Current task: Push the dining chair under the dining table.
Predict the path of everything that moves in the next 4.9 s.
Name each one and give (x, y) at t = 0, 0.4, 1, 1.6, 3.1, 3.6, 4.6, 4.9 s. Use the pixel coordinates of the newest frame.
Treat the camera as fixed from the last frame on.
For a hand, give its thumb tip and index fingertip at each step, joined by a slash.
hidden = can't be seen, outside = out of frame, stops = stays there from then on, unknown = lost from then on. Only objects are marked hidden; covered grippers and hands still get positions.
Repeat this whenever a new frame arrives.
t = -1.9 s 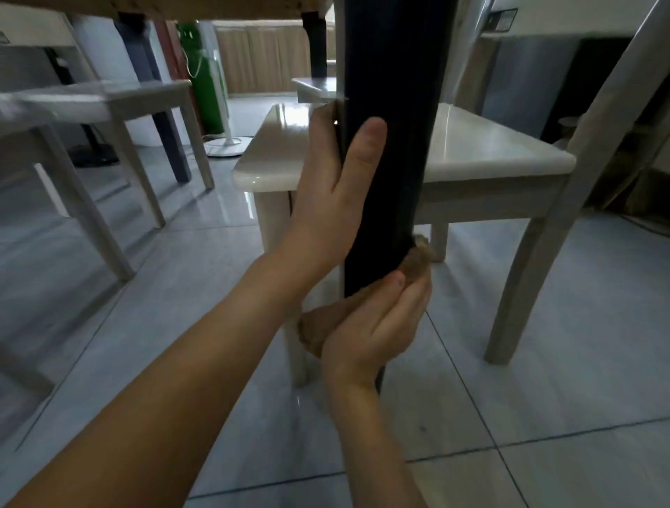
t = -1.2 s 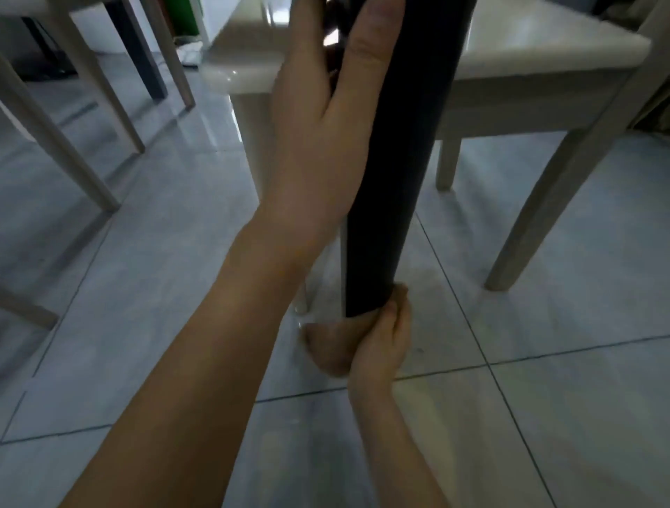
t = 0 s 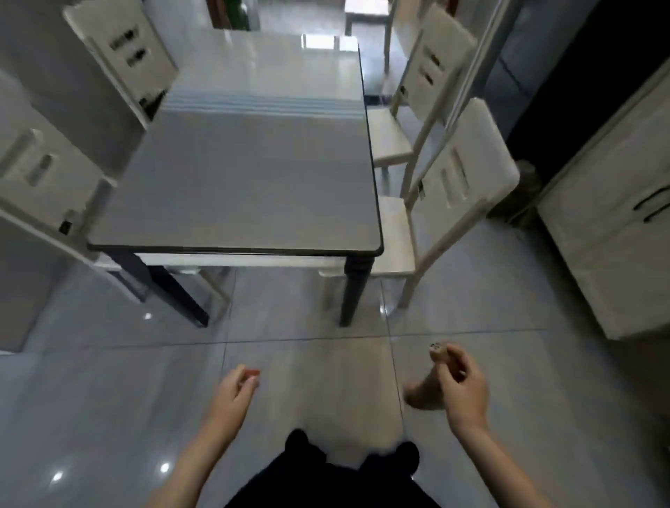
brown rag: (427, 388) (379, 347) (327, 200) (328, 223) (334, 222) stops
left hand: (257, 378)/(259, 382) (203, 387)/(208, 385) (243, 235)/(248, 238) (247, 222)/(252, 223) (437, 285)/(440, 292) (546, 230)/(550, 236) (556, 132)/(541, 131) (521, 127)/(488, 138)
right hand: (434, 360)/(437, 348) (384, 312)/(387, 301) (346, 154)/(348, 147) (344, 201)/(349, 196) (579, 410)/(575, 403) outside (556, 109)/(550, 110) (522, 93)/(504, 85)

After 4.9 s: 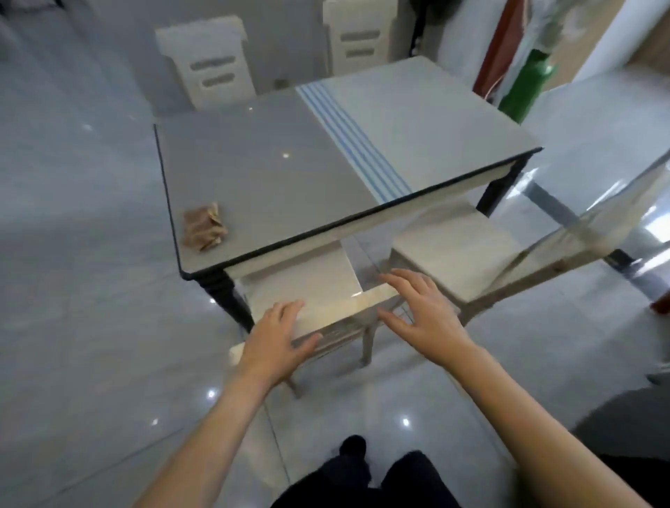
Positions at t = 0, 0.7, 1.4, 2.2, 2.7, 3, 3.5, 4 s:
white dining chair: (319, 314) (329, 302) (314, 278) (308, 253) (306, 246) (303, 246) (305, 254) (305, 254)
left hand: (319, 334)/(302, 303) (317, 320)/(288, 327) (296, 270)/(273, 284) (268, 214)/(261, 240) (263, 203)/(256, 227) (264, 204)/(259, 221) (300, 363)/(305, 370) (346, 382)/(348, 391)
right hand: (381, 309)/(382, 275) (369, 299)/(385, 287) (345, 253)/(362, 247) (338, 194)/(351, 208) (330, 180)/(342, 198) (332, 184)/(338, 193) (446, 348)/(435, 351) outside

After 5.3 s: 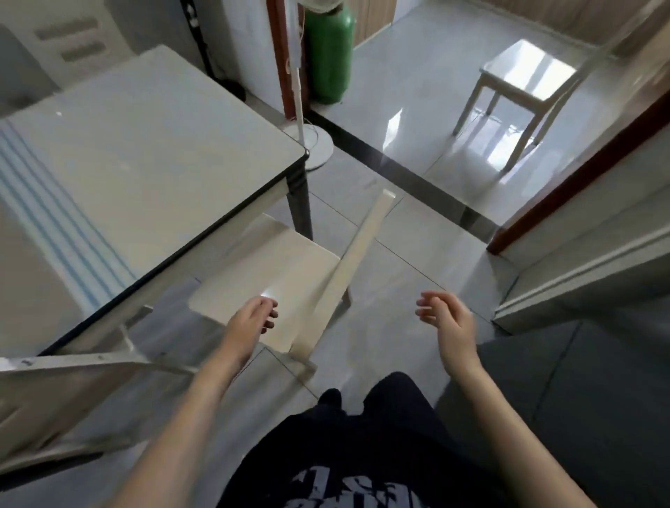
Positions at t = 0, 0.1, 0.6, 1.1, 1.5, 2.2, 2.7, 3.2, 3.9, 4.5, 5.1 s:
white dining chair: (309, 288) (309, 288) (307, 290) (304, 289) (287, 287) (251, 281) (244, 262) (240, 240) (222, 224) (224, 209) (235, 203)
left hand: (271, 302)/(280, 309) (293, 288)/(297, 290) (331, 281)/(326, 308) (291, 295)/(302, 321) (241, 298)/(252, 324) (157, 284)/(166, 313) (145, 260)/(151, 287) (153, 237)/(159, 258) (144, 221)/(152, 242) (154, 214)/(164, 234) (174, 333)/(185, 333)
right hand: (434, 300)/(420, 298) (409, 249)/(401, 247) (365, 219)/(374, 217) (356, 204)/(369, 213) (327, 208)/(339, 219) (264, 214)/(278, 227) (251, 189)/(265, 201) (249, 166)/(256, 173) (239, 154)/(248, 162) (244, 157)/(260, 165) (199, 239)/(191, 244)

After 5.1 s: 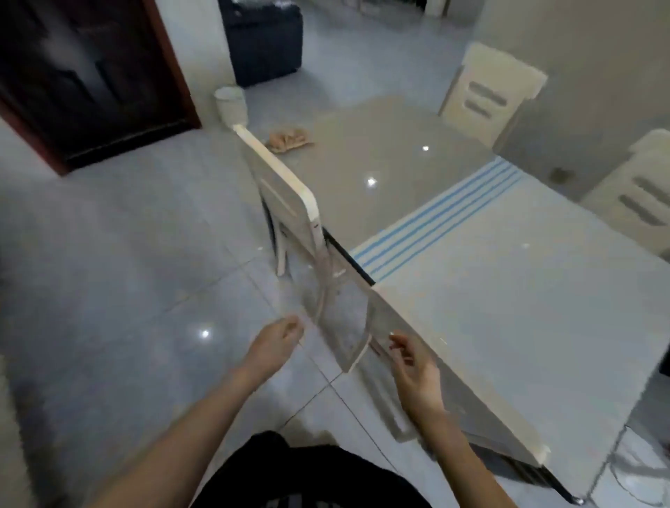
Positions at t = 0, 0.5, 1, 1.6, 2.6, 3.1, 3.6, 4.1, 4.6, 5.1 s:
left hand: (303, 327)/(306, 335) outside (57, 393)/(63, 397) (63, 248)/(73, 250) (95, 99)/(97, 100) (132, 73)/(134, 76) (203, 37)/(202, 37) (262, 33)/(261, 35) (300, 24)/(301, 26) (367, 16)/(366, 18)
right hand: (394, 349)/(387, 341) (288, 363)/(284, 370) (244, 283)/(240, 288) (193, 181)/(190, 187) (191, 128)/(186, 130) (220, 76)/(216, 75) (261, 75)/(257, 76) (300, 64)/(296, 64) (346, 48)/(344, 47) (372, 51)/(370, 51)

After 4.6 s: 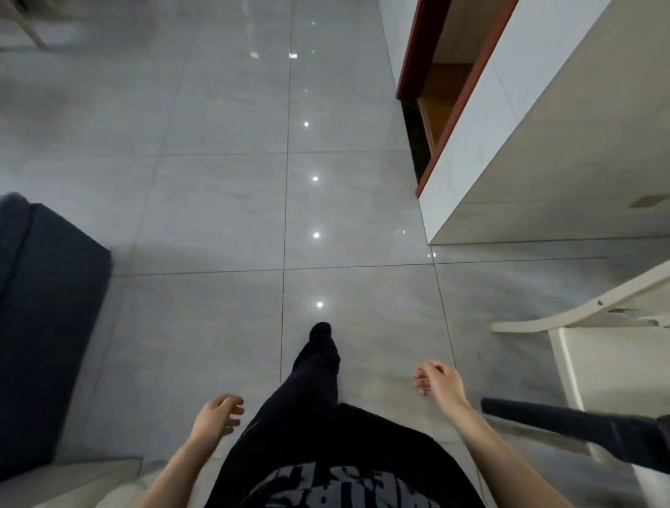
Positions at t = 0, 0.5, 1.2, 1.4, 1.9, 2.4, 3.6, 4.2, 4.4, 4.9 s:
white dining chair: (612, 351) (612, 351) (612, 351) (612, 351) (612, 351) (640, 348) (626, 364) (614, 356) (615, 358) (629, 368)
left hand: (235, 404)/(244, 409) (310, 213)/(314, 219) (466, 144)/(468, 150) (559, 130)/(551, 140) outside outside outside outside outside outside
right hand: (420, 369)/(415, 374) (449, 311)/(441, 313) (563, 207)/(555, 205) (623, 193)/(618, 186) outside outside outside outside outside outside

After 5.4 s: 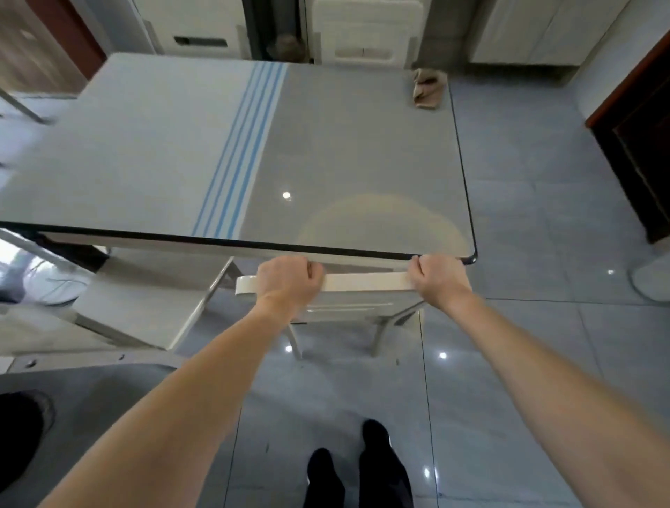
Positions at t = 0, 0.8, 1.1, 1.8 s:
white dining chair: (354, 299) (340, 287) stops
left hand: (311, 262)/(302, 282) (293, 246)/(281, 267) (289, 246)/(276, 267) (289, 245)/(282, 267)
right hand: (414, 255)/(425, 280) (396, 252)/(407, 271) stops

